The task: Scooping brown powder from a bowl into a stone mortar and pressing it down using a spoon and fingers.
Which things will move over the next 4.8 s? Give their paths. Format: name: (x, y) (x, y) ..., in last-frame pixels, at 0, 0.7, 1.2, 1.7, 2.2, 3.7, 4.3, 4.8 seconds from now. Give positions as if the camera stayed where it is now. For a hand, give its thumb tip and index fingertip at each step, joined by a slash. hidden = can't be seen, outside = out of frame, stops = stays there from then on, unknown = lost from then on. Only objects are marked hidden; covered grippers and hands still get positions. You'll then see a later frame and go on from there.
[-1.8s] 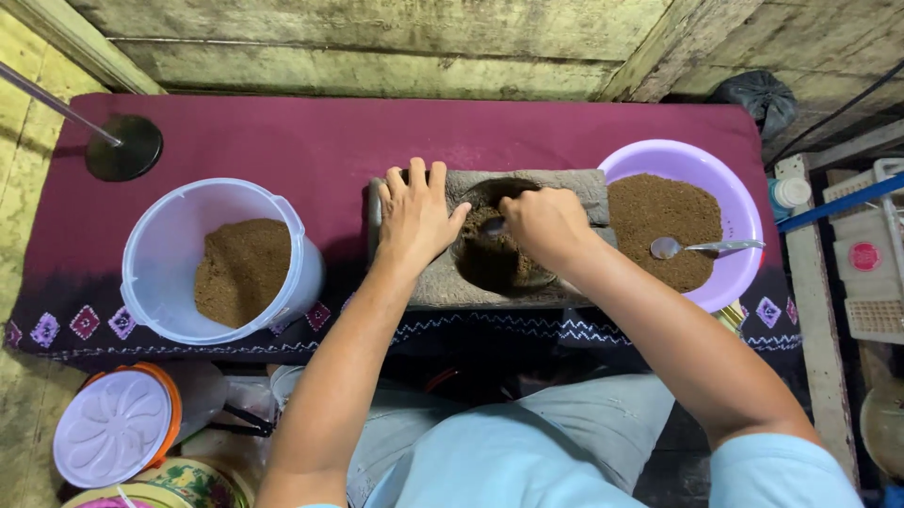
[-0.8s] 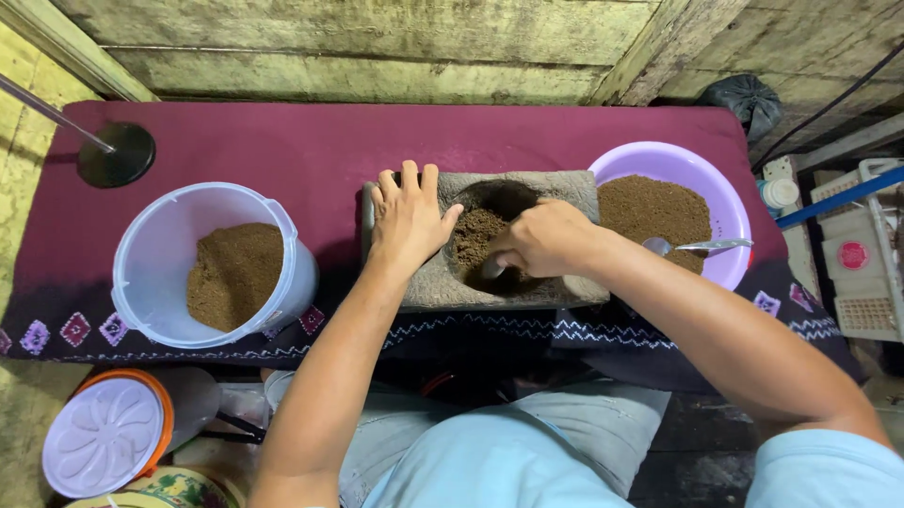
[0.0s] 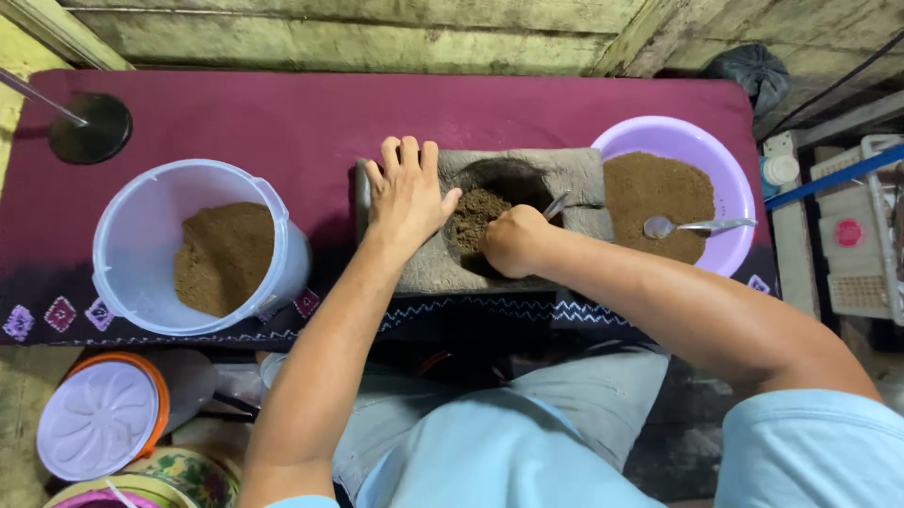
metal spoon: (544, 216) (550, 223) (557, 228) (544, 216) (540, 199) (555, 205) (544, 190) (506, 215)
left hand: (455, 195)/(430, 159) (455, 194)/(432, 159) (455, 194)/(432, 159) (457, 196)/(434, 159) (457, 194)/(433, 159) (459, 197)/(434, 162) (458, 180)/(435, 159) (448, 178)/(437, 147)
right hand: (488, 243)/(505, 245) (482, 235)/(493, 239) (491, 244)/(505, 256) (491, 248)/(509, 254) (495, 241)/(514, 246) (504, 247)/(526, 252) (521, 203)/(527, 208) (503, 234)/(505, 239)

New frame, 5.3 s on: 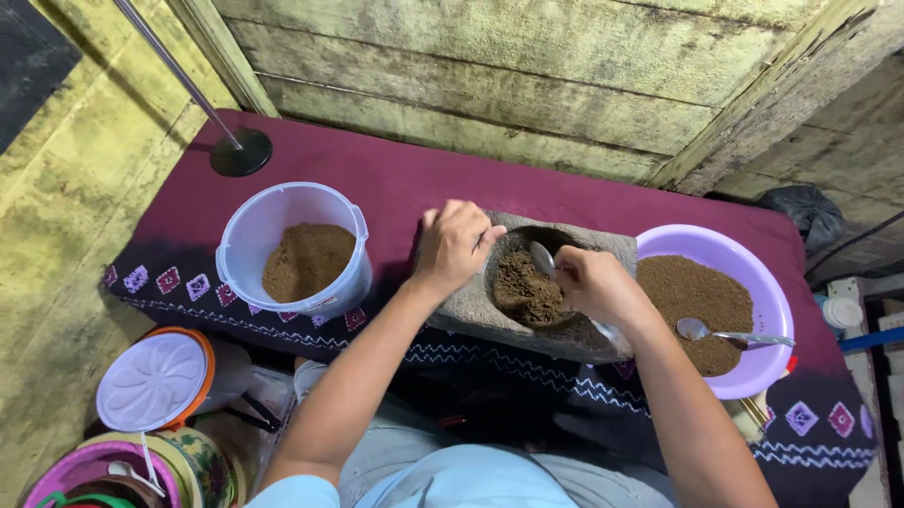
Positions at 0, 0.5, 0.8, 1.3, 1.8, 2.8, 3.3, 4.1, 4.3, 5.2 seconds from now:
metal spoon: (568, 286) (539, 292) (510, 271) (511, 249) (513, 257) (526, 242) (514, 260) (513, 268) stops
metal spoon: (732, 336) (732, 336) (732, 336) (732, 336) (726, 338) (691, 298) (552, 281) (569, 277) (561, 297) (549, 295)
left hand: (500, 228)/(483, 245) (553, 324)/(566, 306) (520, 273)/(526, 264) (520, 233)/(505, 243) (523, 242)/(515, 255) (527, 245)/(525, 247) (512, 268)/(508, 268) (515, 274)/(509, 273) stops
right hand: (562, 308)/(563, 283) (534, 269)/(540, 280) (574, 278)/(566, 285) (740, 346)/(734, 345) (763, 330)/(763, 335) (714, 323)/(705, 304) (573, 293)/(561, 278) (577, 303)/(576, 282) (562, 324)/(561, 302) (551, 327)/(551, 308)

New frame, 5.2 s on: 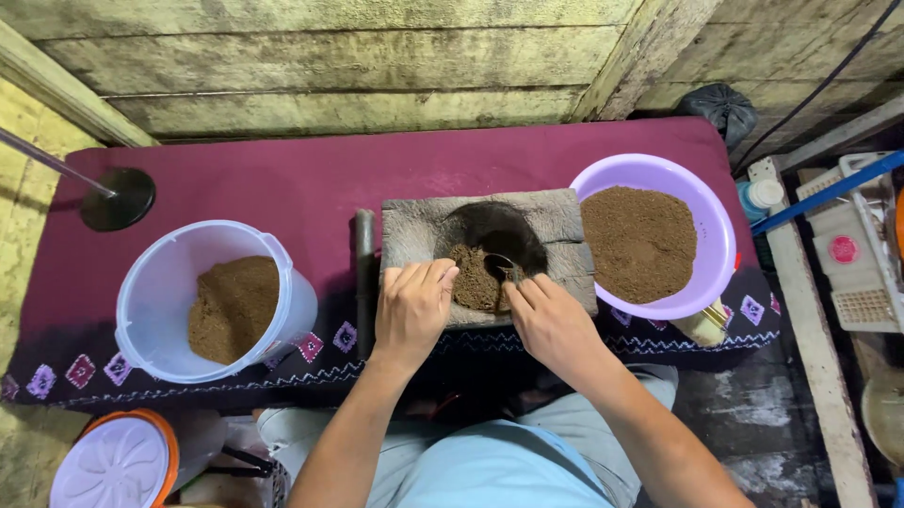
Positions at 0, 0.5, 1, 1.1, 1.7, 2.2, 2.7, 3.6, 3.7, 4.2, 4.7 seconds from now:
metal spoon: (453, 268) (456, 267) (455, 267) (457, 266) (438, 247) (437, 258) (433, 258) (432, 257) (435, 262) (438, 281) (435, 268)
metal spoon: (504, 272) (496, 278) (497, 282) (504, 281) (525, 259) (498, 246) (509, 236) (521, 250) (522, 275) (497, 284) (510, 263)
left hand: (462, 272)/(452, 270) (463, 270)/(454, 267) (463, 268)/(457, 265) (465, 268)/(458, 267) (445, 230)/(447, 255) (442, 249)/(438, 260) (442, 249)/(437, 257) (441, 253)/(438, 262) (445, 258)/(438, 275) (447, 270)/(443, 282) (443, 263)/(439, 274)
right hand: (515, 309)/(509, 290) (509, 306)/(500, 290) (509, 307)/(503, 293) (521, 303)/(514, 289) (532, 250)/(530, 260) (519, 271)/(507, 261) (535, 264)/(515, 246) (531, 273)/(531, 266) (530, 297)/(534, 293) (516, 278)/(520, 284) (528, 251)/(527, 253)

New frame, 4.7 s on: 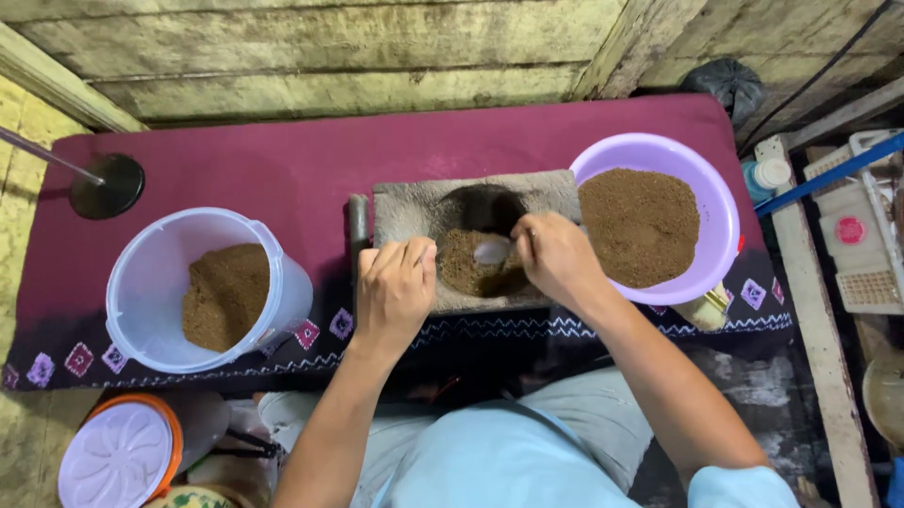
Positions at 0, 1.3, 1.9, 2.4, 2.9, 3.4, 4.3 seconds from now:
metal spoon: (429, 254) (449, 283) (422, 253) stops
metal spoon: (504, 248) (510, 279) (536, 267) (546, 230) (606, 224) (763, 210) (661, 256)
left hand: (433, 250)/(429, 261) (460, 283)/(458, 283) (402, 238)/(383, 199) (431, 219)/(464, 194) (492, 200)/(553, 182) (676, 154)/(669, 140) (586, 182)/(577, 179)
right hand: (522, 236)/(521, 238) (503, 278)/(507, 283) (544, 255)/(534, 266) (572, 206)/(561, 226) (639, 200)/(625, 220) (794, 219)/(773, 234) (661, 262)/(655, 250)

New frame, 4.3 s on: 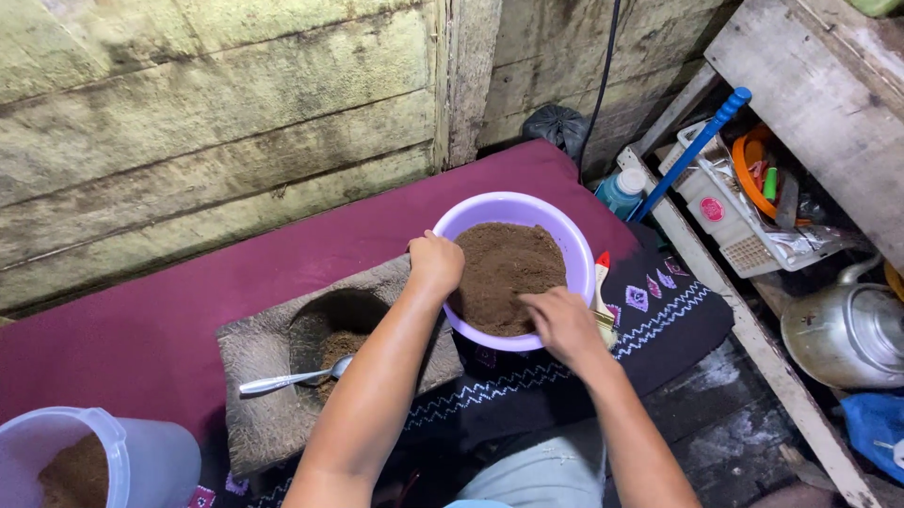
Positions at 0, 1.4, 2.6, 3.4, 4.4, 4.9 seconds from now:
metal spoon: (528, 303) (515, 301) (537, 264) (506, 250) (545, 306) (521, 268)
right hand: (530, 309)/(521, 299) (536, 278)/(524, 291) (524, 286)/(524, 285) (497, 250)/(490, 237) (540, 305)/(554, 315) (544, 241)/(532, 259)

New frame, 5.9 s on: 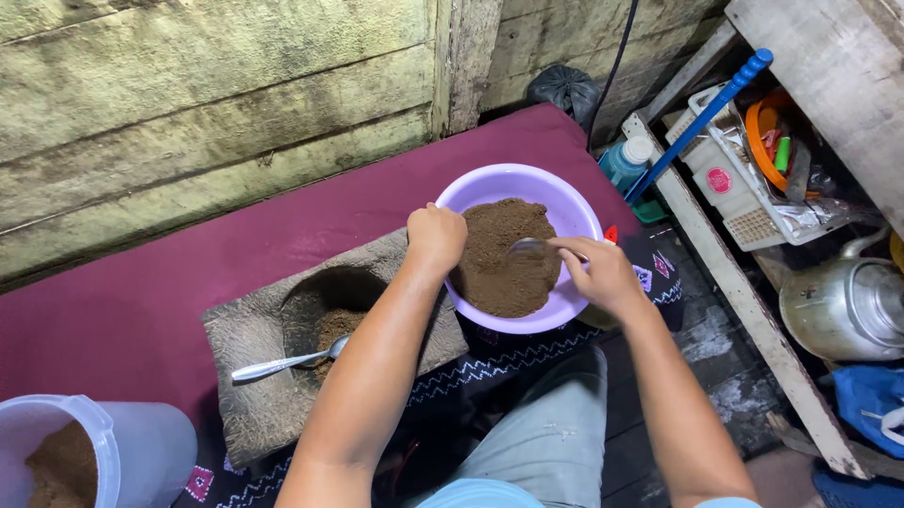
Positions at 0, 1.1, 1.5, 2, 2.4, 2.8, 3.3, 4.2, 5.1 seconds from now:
metal spoon: (547, 246) (535, 265) (509, 263) (501, 273) (554, 237) (536, 281) (557, 212) (553, 286) (533, 243)
right hand: (562, 250)/(547, 244) (551, 278)/(541, 276) (514, 263)/(505, 255) (515, 272)/(506, 264) (560, 247)/(563, 243) (536, 261)/(536, 288) (572, 211)/(566, 208) (557, 272)/(557, 281) (535, 237)/(525, 236)

